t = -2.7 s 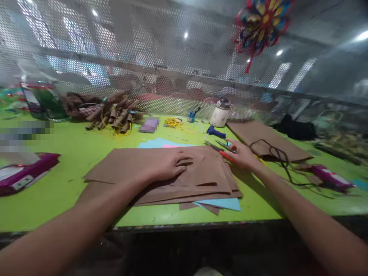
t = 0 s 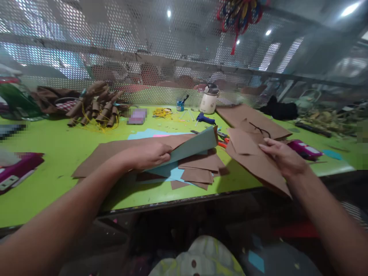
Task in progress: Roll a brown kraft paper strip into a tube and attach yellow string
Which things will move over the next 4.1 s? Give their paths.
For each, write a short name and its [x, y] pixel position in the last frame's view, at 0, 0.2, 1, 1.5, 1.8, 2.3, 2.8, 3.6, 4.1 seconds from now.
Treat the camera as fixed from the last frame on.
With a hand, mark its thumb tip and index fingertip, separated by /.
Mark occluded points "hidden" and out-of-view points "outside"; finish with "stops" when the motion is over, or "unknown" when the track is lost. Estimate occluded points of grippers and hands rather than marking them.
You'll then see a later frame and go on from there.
long brown kraft paper strip: [135, 146] [133, 144] [133, 142] [134, 142] [134, 143] [130, 142] [141, 144] [144, 151] [144, 151]
bunch of brown paper offcuts: [256, 159] [237, 193] [218, 170] [220, 172] [221, 174] [201, 156] [194, 167] hidden hidden
stack of brown and blue paper sheets: [167, 157] [168, 153] [165, 152] [164, 151] [164, 153] [164, 148] [159, 152] [158, 166] [158, 165]
left hand: [171, 158]/[171, 161] [169, 153]/[188, 144] [166, 149]/[183, 139] [166, 147]/[180, 136] [168, 148]/[184, 136] [166, 142]/[173, 139] [172, 157]/[189, 145] [186, 178]/[189, 161] [163, 161]/[167, 140]
right hand: [256, 148]/[258, 142] [237, 166]/[236, 159] [219, 155]/[217, 151] unknown

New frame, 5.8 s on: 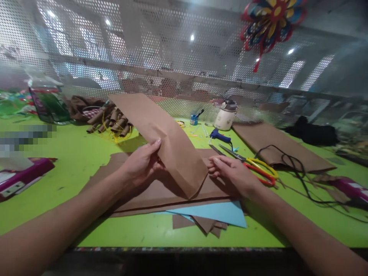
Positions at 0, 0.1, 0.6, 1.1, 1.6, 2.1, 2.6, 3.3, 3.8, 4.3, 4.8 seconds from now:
long brown kraft paper strip: [164, 138] [165, 137] [188, 151] [199, 194] [189, 218] [179, 187] [177, 173] [184, 225] [190, 227] [241, 224] [200, 217]
right hand: [214, 159]/[208, 160] [211, 162]/[205, 161] [220, 154]/[219, 153] [228, 169]/[224, 167] [224, 162]/[223, 162] [223, 145]/[222, 145] [223, 144]/[224, 144] [202, 150]/[202, 151] [194, 149]/[194, 150] [211, 156]/[210, 156] [186, 152]/[188, 155]

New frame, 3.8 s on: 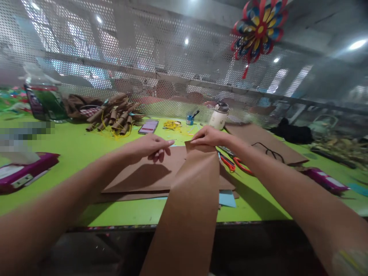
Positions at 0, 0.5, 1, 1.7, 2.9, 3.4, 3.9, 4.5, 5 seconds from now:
long brown kraft paper strip: [190, 211] [233, 205] [197, 204] [191, 205] [191, 205] [191, 216] [191, 207] [191, 196] [194, 200]
orange utility knife: [224, 160] [224, 160] [224, 160] [224, 160] [223, 148] [141, 146] [124, 157] stops
left hand: [176, 143]/[170, 157] [188, 157]/[181, 154] [179, 151]/[178, 153] [180, 156]/[180, 154] [184, 164]/[187, 165] [193, 174]/[195, 168] unknown
right hand: [193, 144]/[192, 146] [207, 150]/[206, 152] [184, 148]/[186, 151] [183, 149]/[182, 150] [226, 152]/[225, 149] [160, 150]/[152, 145] [165, 144]/[161, 138] [197, 155]/[197, 153] [202, 153]/[203, 151]

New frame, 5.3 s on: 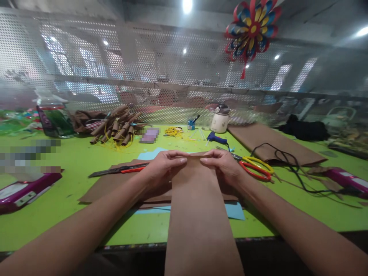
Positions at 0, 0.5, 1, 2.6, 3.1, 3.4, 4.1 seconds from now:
long brown kraft paper strip: [198, 215] [193, 214] [197, 217] [202, 224] [204, 222] [206, 221] [203, 222]
left hand: [187, 162]/[189, 157] [190, 163]/[189, 161] [189, 166]/[191, 161] [193, 169]/[195, 174] [194, 168]/[193, 175] stops

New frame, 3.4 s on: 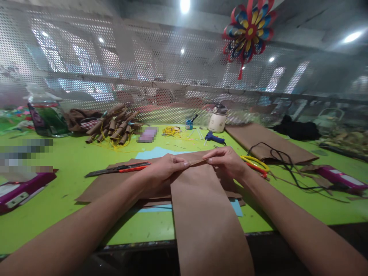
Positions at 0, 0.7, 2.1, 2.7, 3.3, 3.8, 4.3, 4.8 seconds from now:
long brown kraft paper strip: [206, 219] [202, 219] [210, 218] [209, 219] [217, 213] [218, 207] stops
left hand: [194, 165]/[193, 172] [191, 165]/[191, 172] [199, 171]/[200, 176] [197, 171]/[195, 178] [194, 167]/[203, 171] [194, 166]/[196, 172] [196, 167]/[199, 180] [191, 165]/[191, 174]
right hand: [207, 163]/[204, 159] [207, 162]/[207, 160] [197, 166]/[200, 170] [199, 165]/[205, 171] [205, 159]/[207, 163] [209, 154]/[210, 157] stops

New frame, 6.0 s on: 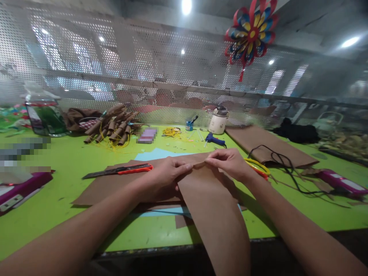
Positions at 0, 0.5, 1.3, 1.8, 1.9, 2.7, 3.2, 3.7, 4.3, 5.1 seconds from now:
long brown kraft paper strip: [216, 216] [217, 220] [215, 224] [216, 224] [215, 224] [208, 224] [213, 224] [216, 224] [216, 222] [209, 214]
right hand: [207, 161]/[209, 164] [208, 163]/[208, 166] [202, 171]/[201, 175] [203, 171]/[206, 177] [205, 170]/[208, 176] [203, 172]/[203, 177] [204, 167]/[208, 175] [208, 164]/[216, 169] [213, 164]/[220, 168] [219, 149]/[210, 149]

